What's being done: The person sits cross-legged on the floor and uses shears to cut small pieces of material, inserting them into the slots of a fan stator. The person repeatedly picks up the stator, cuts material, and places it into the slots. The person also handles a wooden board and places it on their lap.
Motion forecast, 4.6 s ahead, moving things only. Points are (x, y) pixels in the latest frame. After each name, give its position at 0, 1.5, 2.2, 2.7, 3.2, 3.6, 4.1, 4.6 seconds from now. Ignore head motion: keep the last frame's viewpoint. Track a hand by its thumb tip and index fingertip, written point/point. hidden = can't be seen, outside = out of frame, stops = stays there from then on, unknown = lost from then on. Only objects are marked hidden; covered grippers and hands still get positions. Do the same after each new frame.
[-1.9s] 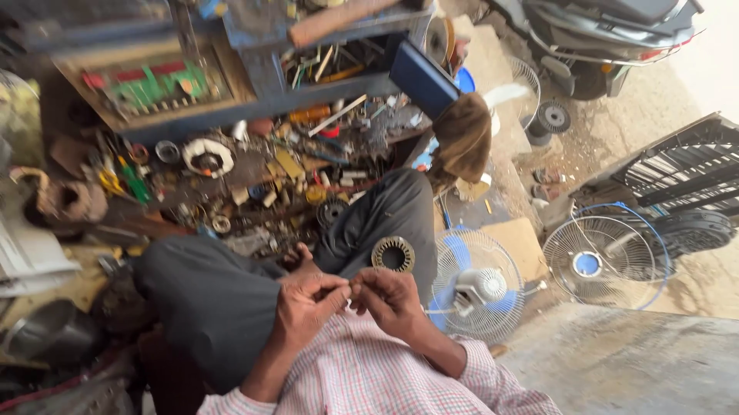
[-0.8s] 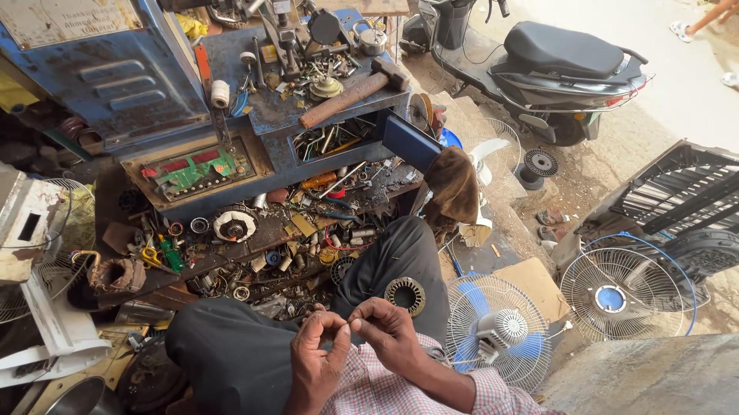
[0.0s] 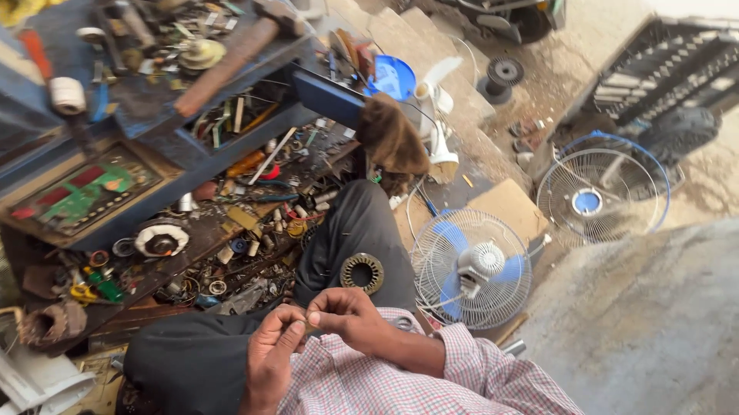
small folded insulation paper piece: (308, 325) (301, 325) (304, 327) (306, 332) (283, 332) (258, 405) hidden hidden
left hand: (298, 324)/(304, 325) (295, 331)/(293, 327) (300, 335)/(297, 330) (302, 333)/(298, 334) (272, 339)/(274, 340) (240, 405)/(252, 393) outside outside
right hand: (313, 318)/(311, 320) (311, 322)/(310, 320) (316, 329)/(311, 322) (311, 328)/(311, 324) (297, 330)/(294, 327) (243, 395)/(250, 380) outside outside

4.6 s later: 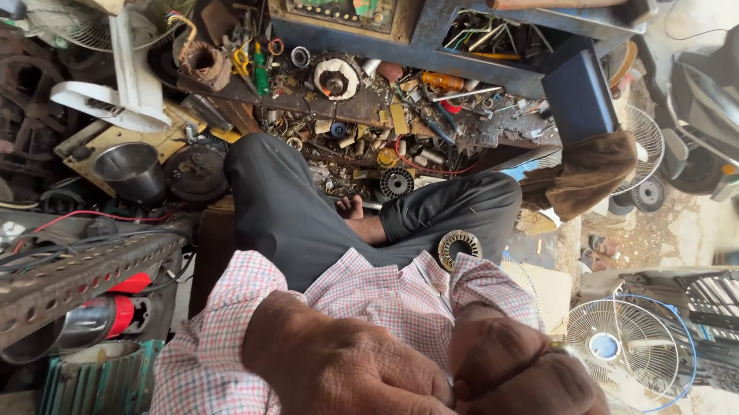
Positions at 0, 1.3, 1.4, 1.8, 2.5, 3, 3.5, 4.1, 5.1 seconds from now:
round slotted metal fan stator: (460, 250) (460, 250) (460, 250) (460, 250) (460, 250) (460, 250) (453, 253) (474, 263) (445, 249)
small folded insulation paper piece: hidden (405, 248) (402, 248) (409, 256) (407, 250) (413, 255) (400, 241) (435, 263) (423, 246)
left hand: outside (394, 252)/(394, 246) (393, 251)/(392, 245) (403, 259)/(404, 248) (401, 252)/(400, 247) (406, 262)/(410, 248) (396, 241)/(395, 236) (428, 269)/(429, 256) (418, 250)/(417, 241)
right hand: outside/(514, 413) (411, 256)/(414, 242) (408, 258)/(409, 246) (417, 258)/(419, 254) (409, 257)/(415, 253) (412, 263)/(417, 258) (425, 274)/(469, 238) (501, 296)/(473, 230) (455, 288)/(452, 218)

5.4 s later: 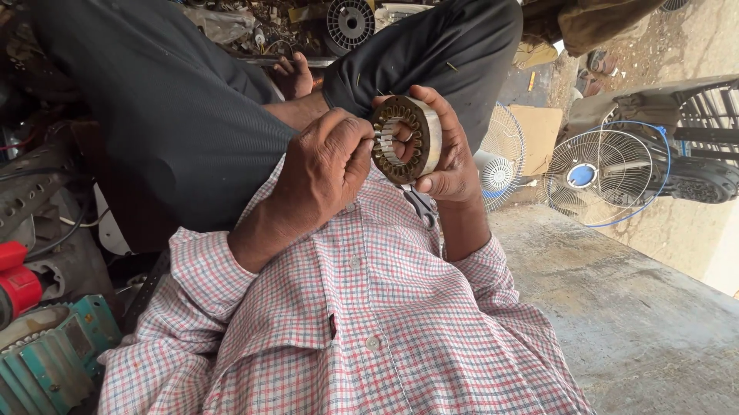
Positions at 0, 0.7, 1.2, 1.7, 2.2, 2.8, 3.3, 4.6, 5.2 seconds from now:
round slotted metal fan stator: (405, 139) (412, 130) (443, 138) (446, 131) hidden hidden hidden (421, 141) (402, 155)
small folded insulation paper piece: (374, 134) (368, 129) (380, 141) (383, 147) (377, 125) (374, 125) (378, 121) (384, 154) (379, 147)
left hand: (371, 142)/(369, 125) (360, 136)/(358, 126) (371, 143)/(372, 133) (377, 154)/(375, 140) (371, 134)/(368, 116) (363, 135)/(357, 132) (373, 143)/(373, 112) (371, 156)/(368, 146) (373, 148)/(376, 141)
right hand: (423, 185)/(418, 87) (421, 186)/(429, 87) (392, 156)/(400, 131) (386, 153)/(391, 149) (386, 126)/(389, 124) (383, 127)/(391, 121) (383, 129)/(390, 115) (473, 145)/(422, 106) (431, 167)/(403, 110)

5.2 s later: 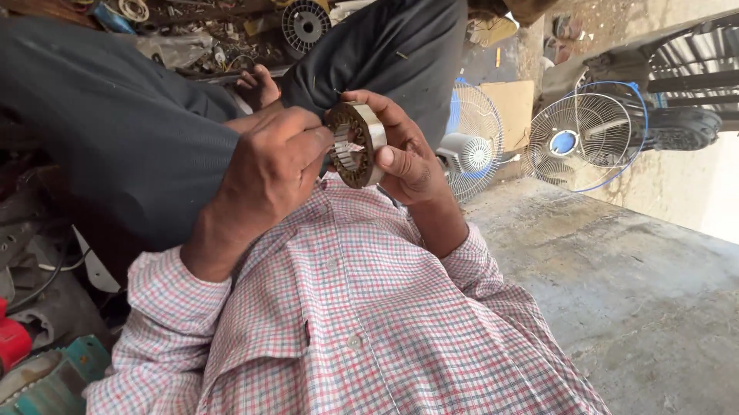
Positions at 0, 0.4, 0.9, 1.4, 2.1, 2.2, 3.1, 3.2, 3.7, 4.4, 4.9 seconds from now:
round slotted metal fan stator: (356, 144) (368, 132) (357, 139) (360, 140) (356, 142) (359, 140) (357, 139) (357, 139) (329, 129) (355, 134) (376, 143)
left hand: (329, 142)/(330, 134) (333, 129)/(327, 129) (337, 134)/(331, 131) (333, 146)/(331, 136) (327, 143)/(323, 131) (326, 140)/(317, 128) (329, 141)/(325, 133) (326, 132)/(321, 127) (329, 184)/(330, 139) (346, 194)/(320, 135) (340, 133)/(333, 132)
right hand: (387, 151)/(354, 100) (414, 138)/(360, 85) (396, 153)/(353, 89) (400, 148)/(356, 92) (394, 151)/(352, 91) (400, 148)/(353, 87) (398, 145)/(351, 87) (398, 147)/(356, 85) (363, 135)/(351, 91) (353, 137)/(350, 94) (364, 132)/(361, 94)

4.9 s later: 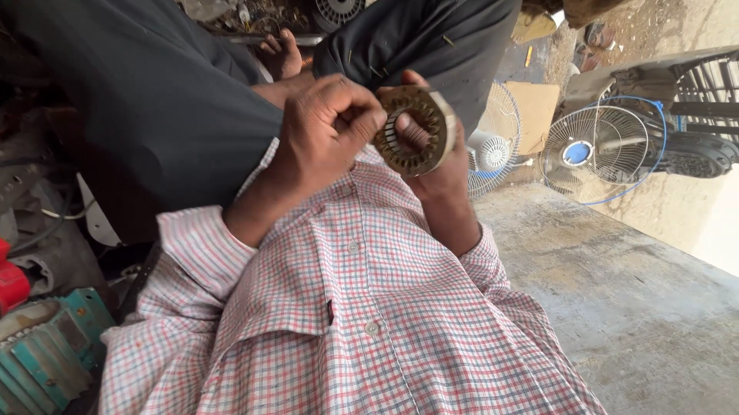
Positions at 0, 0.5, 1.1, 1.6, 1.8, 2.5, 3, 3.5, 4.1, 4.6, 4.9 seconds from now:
round slotted metal fan stator: (413, 130) (491, 130) (438, 155) (432, 154) (426, 159) (411, 155) (438, 152) (511, 158) (450, 127) (442, 118) (442, 118)
grey-handled scissors: hidden (418, 188) (305, 153) (308, 150) (306, 127) (323, 159) (271, 119) (413, 183) (406, 186) (406, 186) (388, 165)
left hand: (379, 115)/(372, 113) (393, 165)/(385, 165) (374, 147)/(370, 142) (385, 153)/(381, 168) (369, 148)/(365, 148) (386, 154)/(380, 153) (311, 124)/(311, 119) (387, 165)/(376, 165) (318, 134)/(313, 113) unknown
right hand: (402, 117)/(404, 77) (474, 121)/(496, 74) (428, 146)/(423, 99) (423, 142)/(418, 101) (420, 145)/(416, 108) (405, 144)/(406, 109) (424, 143)/(427, 102) (494, 142)/(510, 98) (463, 121)/(465, 93) (450, 117)/(466, 89) (422, 187)/(416, 178)

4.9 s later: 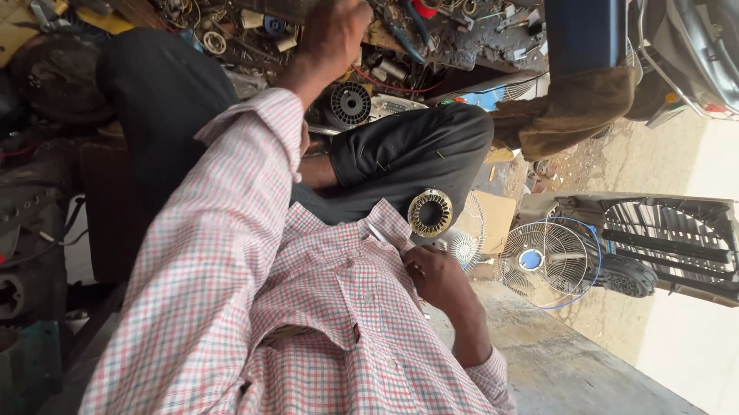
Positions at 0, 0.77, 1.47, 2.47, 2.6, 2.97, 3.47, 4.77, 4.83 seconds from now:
grey-handled scissors: (390, 243) (397, 215) (392, 206) (387, 203) (386, 200) (390, 202) (389, 202) (371, 205) (371, 204)
yellow insulation paper strip: hidden (409, 151) (410, 156) (378, 144) (379, 146) (384, 150) (383, 151) (376, 152) (373, 150)
left hand: (366, 9)/(363, 18) (384, 142)/(383, 137) (388, 148)/(388, 140) (370, 137)/(372, 127) (372, 139)/(374, 131) (370, 140)/(378, 133) (368, 143)/(376, 135) stops
right hand: (410, 268)/(406, 260) (385, 259)/(387, 202) (376, 244)/(378, 199) (377, 236)/(375, 196) (375, 234)/(374, 194) (378, 237)/(377, 197) (377, 240)/(375, 198) (361, 232)/(362, 195) (360, 232)/(362, 195)

